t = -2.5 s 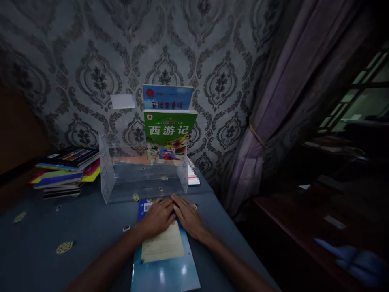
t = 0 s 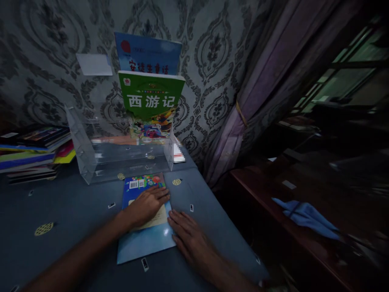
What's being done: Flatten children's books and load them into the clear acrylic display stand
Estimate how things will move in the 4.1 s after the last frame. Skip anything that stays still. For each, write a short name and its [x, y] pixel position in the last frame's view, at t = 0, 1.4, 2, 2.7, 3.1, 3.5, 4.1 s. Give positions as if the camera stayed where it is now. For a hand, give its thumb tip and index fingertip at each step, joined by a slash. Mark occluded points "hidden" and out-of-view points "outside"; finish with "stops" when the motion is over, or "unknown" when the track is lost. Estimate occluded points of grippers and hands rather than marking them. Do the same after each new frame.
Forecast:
left hand: [162, 202]/[171, 198] [170, 243]/[184, 227] [173, 265]/[181, 239] [154, 291]/[155, 252] [135, 291]/[137, 254] [121, 240]/[124, 218] [126, 212]/[129, 191]
right hand: [176, 235]/[164, 219] [183, 256]/[171, 238] [190, 262]/[173, 243] [180, 264]/[164, 248] [152, 274]/[135, 258] [128, 232]/[117, 219] [153, 186]/[148, 177]

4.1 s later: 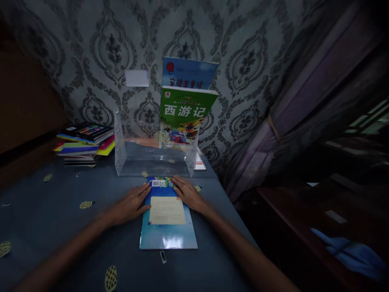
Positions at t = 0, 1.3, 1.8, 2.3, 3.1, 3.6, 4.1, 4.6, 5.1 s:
blue children's book with carp cover: [167, 211] [173, 262] [171, 193] [174, 191] [182, 143] [190, 101] [186, 106] [188, 109] [186, 106]
left hand: [148, 207]/[152, 189] [138, 273]/[151, 233] [142, 193]/[150, 194] [155, 185]/[158, 188] [167, 138]/[168, 148] [167, 98]/[169, 106] [165, 103]/[168, 109] [167, 108]/[168, 113] [167, 112]/[164, 115]
right hand: [173, 189]/[169, 180] [213, 284]/[200, 255] [194, 207]/[192, 190] [192, 198]/[188, 186] [197, 148]/[193, 145] [208, 109]/[200, 114] [205, 112]/[196, 115] [204, 115]/[195, 118] [202, 117]/[197, 119]

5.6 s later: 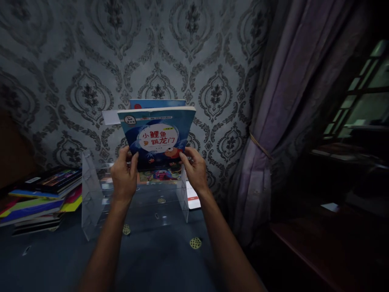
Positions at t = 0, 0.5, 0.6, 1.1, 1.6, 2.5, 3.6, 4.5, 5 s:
blue children's book with carp cover: [158, 140] [157, 140] [157, 140] [155, 140] [158, 140] [157, 146] [158, 152] [157, 155] [159, 156]
left hand: [137, 153]/[134, 147] [137, 153]/[133, 146] [137, 154]/[133, 146] [136, 154]/[133, 146] [137, 155]/[135, 146] [137, 156]/[134, 146] [138, 157]/[137, 146] [138, 159]/[139, 159] [139, 160]/[139, 157]
right hand: [180, 152]/[178, 151] [180, 154]/[178, 152] [181, 154]/[178, 152] [181, 155]/[177, 153] [182, 155]/[179, 155] [180, 159]/[177, 158] [180, 164]/[178, 162] [181, 163]/[177, 154] [183, 160]/[178, 150]

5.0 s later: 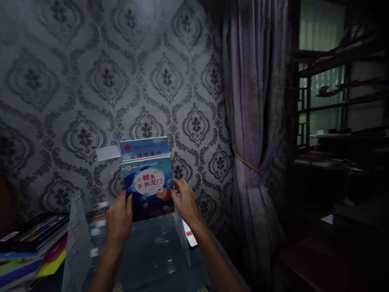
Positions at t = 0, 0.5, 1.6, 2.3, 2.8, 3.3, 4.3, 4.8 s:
left hand: [129, 195]/[130, 192] [130, 194]/[131, 188] [129, 188]/[127, 178] [131, 183]/[129, 175] [129, 183]/[125, 171] [129, 182]/[120, 162] [131, 187]/[115, 168] [128, 220]/[120, 199]
right hand: [173, 190]/[168, 180] [171, 187]/[168, 178] [163, 172]/[164, 169] [163, 172]/[163, 171] [163, 171]/[164, 169] [162, 162]/[166, 149] [173, 219]/[170, 208] outside/[150, 271]

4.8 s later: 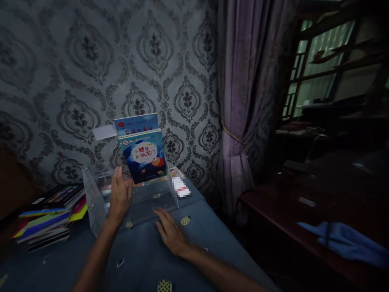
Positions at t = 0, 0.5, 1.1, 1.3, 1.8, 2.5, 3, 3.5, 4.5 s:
small black book with colorful pictures: [55, 198] [55, 198] [55, 198] [56, 199] [51, 201] [46, 210] [43, 218] [44, 244] outside
left hand: [132, 180]/[123, 166] [112, 216]/[112, 201] [71, 204]/[62, 194] [76, 201]/[69, 192] [59, 214]/[59, 203] [44, 229]/[52, 208] [39, 239]/[53, 214] [28, 271]/[52, 236] outside/[51, 291]
right hand: [158, 221]/[151, 210] [158, 226]/[151, 221] [157, 226]/[152, 225] [157, 226]/[152, 226] [157, 227]/[152, 227] [157, 227]/[153, 227] [156, 227]/[152, 228] stops

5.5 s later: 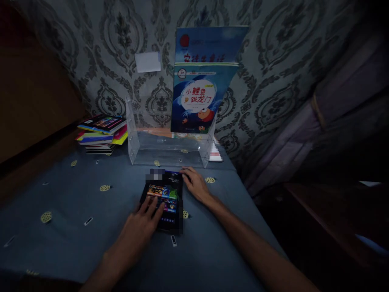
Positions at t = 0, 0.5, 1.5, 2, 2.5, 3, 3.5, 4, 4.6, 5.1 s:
small black book with colorful pictures: [162, 200] [178, 196] stops
left hand: [145, 221]/[164, 204] [168, 203]/[175, 193] [175, 188]/[174, 176] [182, 183]/[186, 175] [162, 167]/[161, 172] [168, 173]/[171, 173] [177, 175]/[189, 171] [180, 172]/[190, 169] [183, 174]/[192, 175] [184, 183]/[194, 186]
right hand: [183, 175]/[177, 173] [195, 172]/[189, 169] [195, 180]/[187, 174] [193, 180]/[186, 174] [192, 180]/[187, 174] [192, 182]/[186, 174] [195, 179]/[193, 163] [195, 177]/[193, 160] [194, 176]/[189, 163] [194, 176]/[187, 167]

